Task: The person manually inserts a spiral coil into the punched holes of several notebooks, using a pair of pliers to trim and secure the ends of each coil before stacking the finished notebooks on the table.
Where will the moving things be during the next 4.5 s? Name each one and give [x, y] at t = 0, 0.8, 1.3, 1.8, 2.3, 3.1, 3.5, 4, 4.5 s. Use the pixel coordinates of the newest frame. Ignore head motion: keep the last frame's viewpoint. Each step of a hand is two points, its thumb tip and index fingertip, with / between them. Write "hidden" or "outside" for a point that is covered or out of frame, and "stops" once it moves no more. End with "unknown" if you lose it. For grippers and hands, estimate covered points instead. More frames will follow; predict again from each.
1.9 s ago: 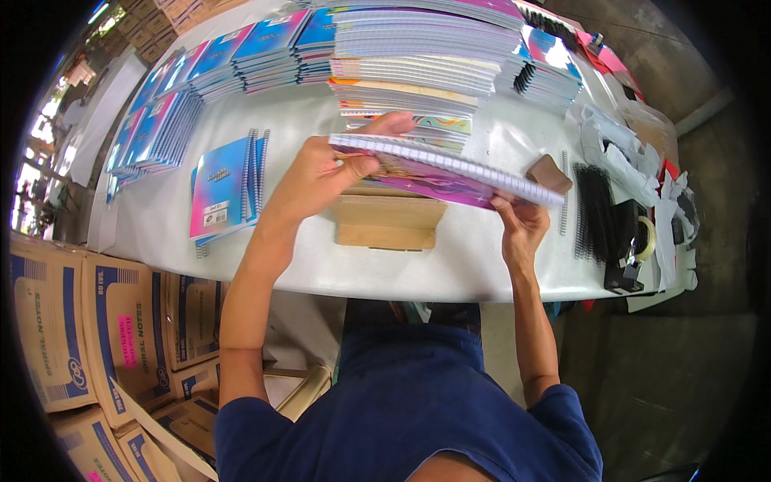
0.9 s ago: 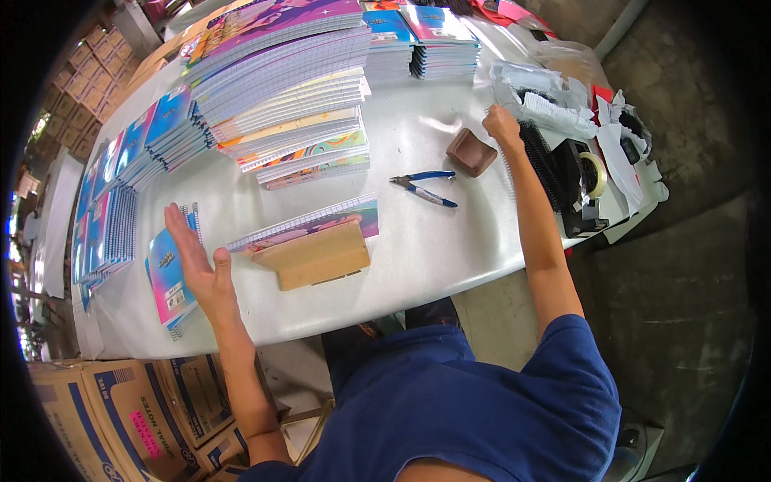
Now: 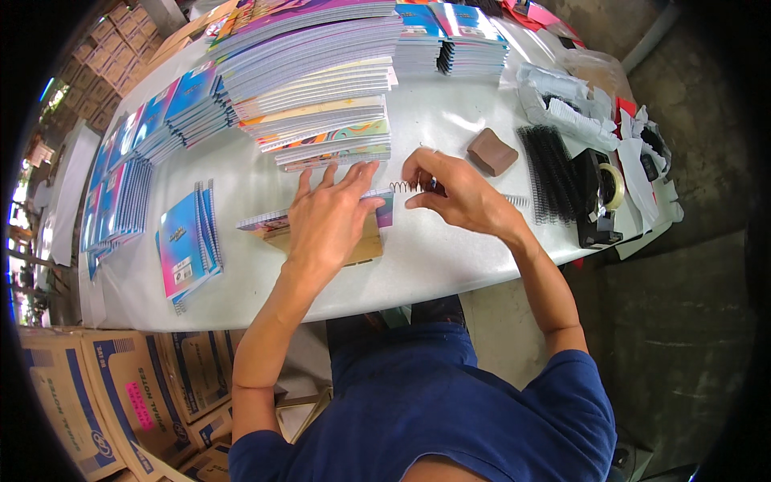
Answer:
Glam Girl notebook, purple front and blue-pink back: [316, 214] [313, 221] [312, 214] [313, 216] [310, 213] [308, 215] [313, 213] [320, 213] [277, 197]
black spiral coil: [455, 193] [453, 208] [423, 200] [386, 201] [372, 186] [326, 200] [299, 208] [305, 211] [265, 170]
brown rubber pad: [492, 152] [484, 149] [382, 185] [361, 187] [337, 184] [312, 171] [288, 182] [280, 188] [479, 134]
left hand: [376, 202]/[374, 162] [401, 226]/[405, 168] [380, 209]/[341, 127] [355, 214]/[315, 133] [327, 217]/[281, 141] [297, 223]/[241, 159] [276, 223]/[220, 184] [271, 219]/[221, 185] [194, 190]/[219, 162]
right hand: [411, 196]/[408, 187] [479, 163]/[484, 147] [405, 174]/[377, 170] [386, 174]/[366, 175] [357, 160]/[347, 174] [312, 174]/[309, 180] [290, 169]/[288, 182] [281, 168]/[290, 181] [481, 140]/[481, 134]

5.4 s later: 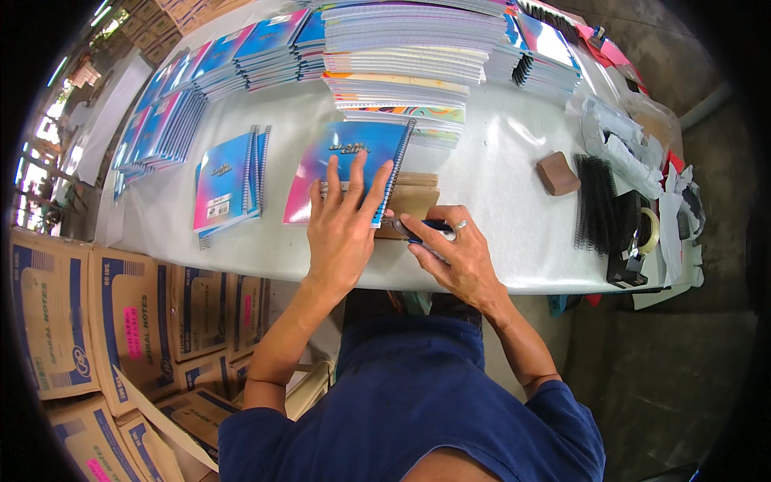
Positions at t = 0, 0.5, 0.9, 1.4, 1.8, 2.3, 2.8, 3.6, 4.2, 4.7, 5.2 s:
Glam Girl notebook, purple front and blue-pink back: [347, 169] [255, 151] [251, 161] [224, 179] [226, 182] [218, 183] stops
Glam Girl notebook, purple front and blue-pink back: outside outside outside outside outside outside [399, 176] [392, 177] [392, 177] [382, 180] [379, 178]
black spiral coil: [396, 171] [256, 131] [226, 138] [256, 169] [256, 170] [252, 171] [246, 173] stops
black spiral coil: hidden hidden hidden hidden hidden hidden hidden hidden [594, 195] [509, 180] [502, 181]
blue-handled pliers: [419, 230] [492, 174] [503, 183] stops
left hand: [370, 208]/[385, 163] [216, 174]/[209, 136] [174, 188]/[188, 142] [205, 182]/[199, 172] [210, 190]/[198, 170] [267, 62]/[234, 32] [333, 180]/[334, 156] [280, 173]/[245, 137] [346, 163]/[325, 113] [444, 183]/[446, 141] [446, 183]/[446, 144]
right hand: [413, 249]/[403, 220] [491, 178]/[490, 162] [317, 177]/[307, 120] [282, 187]/[262, 177] outside/[518, 6] outside [455, 206]/[451, 187] [582, 165]/[584, 161] [591, 155]/[594, 162] [481, 175]/[477, 166] [479, 179]/[473, 176]

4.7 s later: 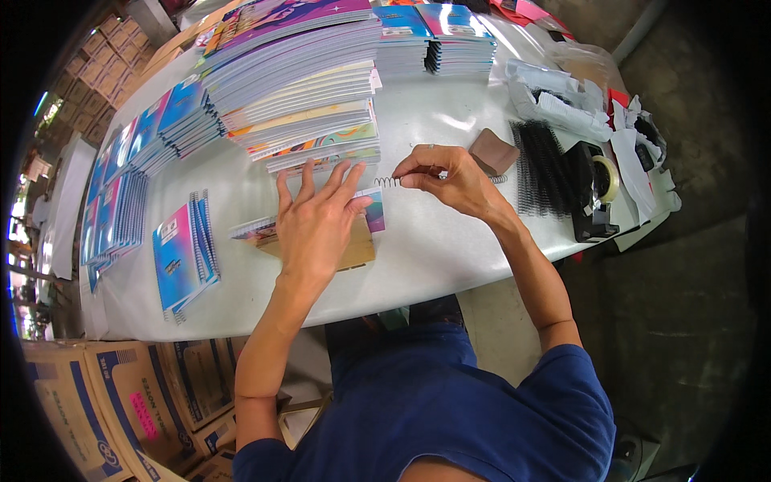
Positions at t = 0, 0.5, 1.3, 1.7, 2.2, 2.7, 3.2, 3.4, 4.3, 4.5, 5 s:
Glam Girl notebook, purple front and blue-pink back: [310, 219] [307, 218] [302, 228] [304, 230] [301, 228] [298, 226] [296, 223] [298, 222] [291, 225] [292, 222] [297, 221]
black spiral coil: [434, 180] [426, 183] [430, 202] [417, 220] [436, 205] [399, 200] [377, 200] [369, 197] [347, 201] [345, 199] [315, 206]
brown rubber pad: [494, 152] [494, 152] [494, 152] [486, 151] [463, 143] [373, 193] [346, 190] [343, 183] [308, 185] [301, 188] [284, 185]
left hand: [368, 204]/[357, 162] [369, 203]/[358, 164] [381, 225]/[380, 184] [388, 240]/[389, 183] [382, 232]/[382, 171] [353, 218]/[314, 143] [338, 220]/[298, 147] [332, 220]/[290, 149] [308, 224]/[255, 159] [296, 227]/[243, 164] [271, 228]/[191, 193]
right hand: [403, 184]/[397, 176] [401, 189]/[395, 187] [393, 218]/[391, 207] [483, 178]/[473, 139] [461, 165]/[460, 136] [404, 189]/[370, 182] [383, 178]/[354, 179] [385, 166]/[349, 172] [331, 192]/[319, 193] [320, 189]/[317, 193] [300, 191]/[308, 195]

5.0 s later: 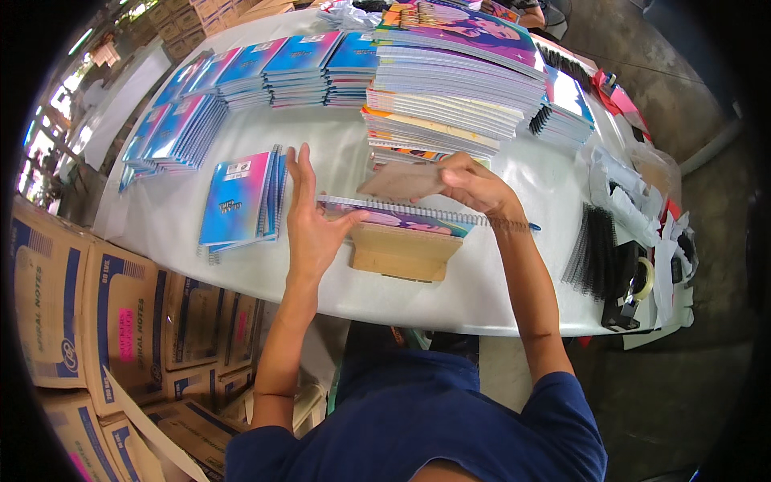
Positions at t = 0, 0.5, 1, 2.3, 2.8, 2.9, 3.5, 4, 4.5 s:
Glam Girl notebook, purple front and blue-pink back: [395, 218] [419, 224] [420, 219] [397, 209] [374, 198] [279, 184] [235, 196] stops
Glam Girl notebook, purple front and blue-pink back: [461, 29] [461, 29] [461, 29] [461, 29] [461, 29] [461, 29] [461, 29] [475, 38] [441, 209]
black spiral coil: [422, 212] [440, 221] [432, 211] [446, 225] [382, 193] [259, 142] [265, 191] [270, 189] [276, 186]
brown rubber pad: [404, 181] [404, 195] [387, 189] [571, 225] stops
blue-handled pliers: [530, 227] [530, 227] [530, 227] [468, 297] [490, 266] [513, 222] [552, 234] stops
left hand: [369, 213]/[308, 143] [372, 211]/[323, 160] [371, 210]/[330, 162] [427, 261]/[433, 223] [354, 226]/[346, 180] [255, 180]/[235, 139] [265, 232]/[259, 191] [321, 117]/[300, 77] [384, 194]/[398, 158]
right hand: [419, 193]/[414, 199] [417, 200]/[414, 203] [411, 198]/[406, 198] [443, 302]/[446, 270] [483, 265]/[474, 247] [514, 229]/[516, 212] [580, 89]/[570, 94] [545, 39]/[557, 45] [485, 230]/[492, 210]

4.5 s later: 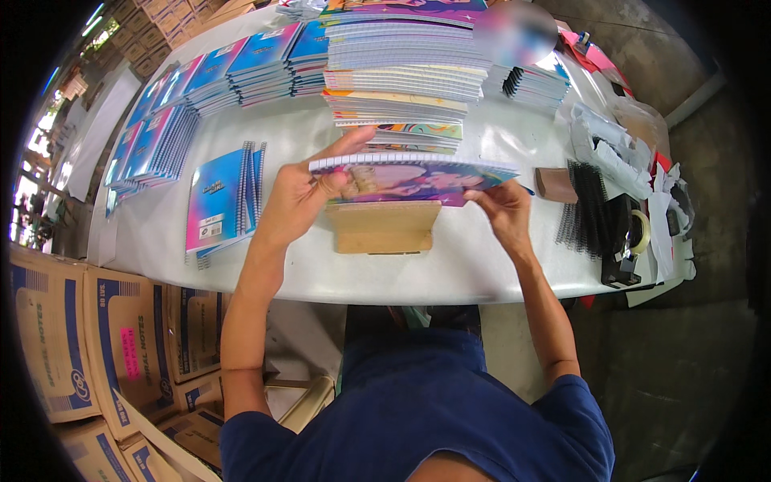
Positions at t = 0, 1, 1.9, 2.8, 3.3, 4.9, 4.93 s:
Glam Girl notebook, purple front and blue-pink back: [412, 180] [388, 196] [388, 196] [380, 195] [377, 202] stops
black spiral coil: hidden hidden [580, 199] [505, 195] [506, 207] [495, 236] [493, 238]
brown rubber pad: [555, 184] [555, 184] [555, 184] [555, 184] [555, 184] [541, 160] [537, 151]
left hand: [349, 172]/[360, 134] [269, 191]/[241, 163] [305, 174]/[272, 130] [451, 194]/[457, 155] [449, 203]/[464, 165] [450, 231]/[484, 183] [450, 229]/[482, 175]
right hand: [464, 196]/[468, 175] [574, 167]/[579, 166] [579, 152]/[577, 156] [476, 193]/[472, 182] [472, 203]/[475, 190] [530, 170]/[536, 157] [528, 161]/[527, 149]

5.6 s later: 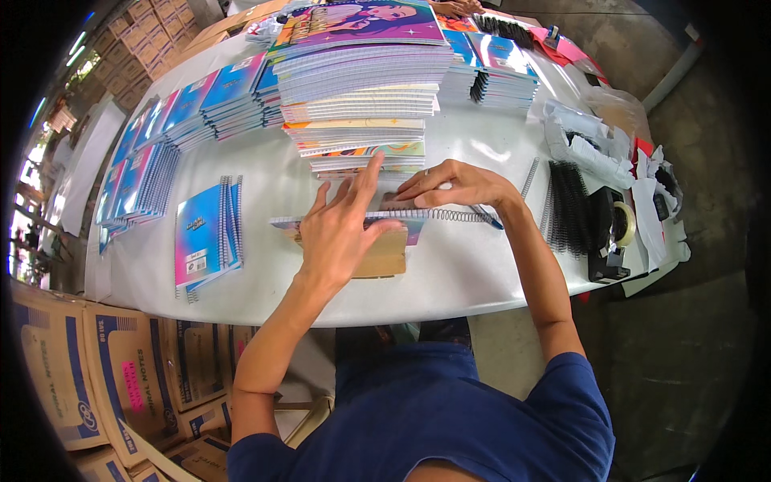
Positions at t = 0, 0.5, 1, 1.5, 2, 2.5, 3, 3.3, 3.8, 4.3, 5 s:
Glam Girl notebook, purple front and blue-pink back: [347, 223] [350, 224] [348, 222] [346, 222] [364, 221] [366, 218] [306, 174] [327, 223] [325, 215] [272, 225] [197, 225]
black spiral coil: [440, 214] [434, 210] [404, 209] [372, 210] [378, 213] [374, 210] [307, 135] [367, 229] [368, 215] [261, 199] [183, 224]
brown rubber pad: [404, 200] [383, 191] [365, 184] [334, 192] [331, 204] [327, 192] [507, 159] stops
blue-handled pliers: [484, 216] [484, 216] [484, 216] [484, 216] [484, 216] [484, 216] [484, 216] [471, 197] [393, 274] [431, 206] [439, 206]
left hand: [395, 228]/[377, 152] [377, 227]/[355, 151] [354, 226]/[320, 154] [319, 225]/[257, 167] [317, 222]/[264, 182] [314, 219]/[271, 180] [238, 172]/[245, 136] [360, 260]/[354, 211] [345, 249]/[354, 204] [251, 228]/[228, 189] [133, 239]/[143, 193]
right hand: [430, 198]/[408, 193] [430, 165]/[402, 184] [390, 163]/[370, 179] [352, 176]/[343, 191] [356, 182]/[353, 193] [344, 185]/[349, 191] [495, 174]/[500, 159] [467, 207]/[471, 188] [391, 283]/[384, 251] [442, 214]/[437, 199] [251, 223]/[232, 206]

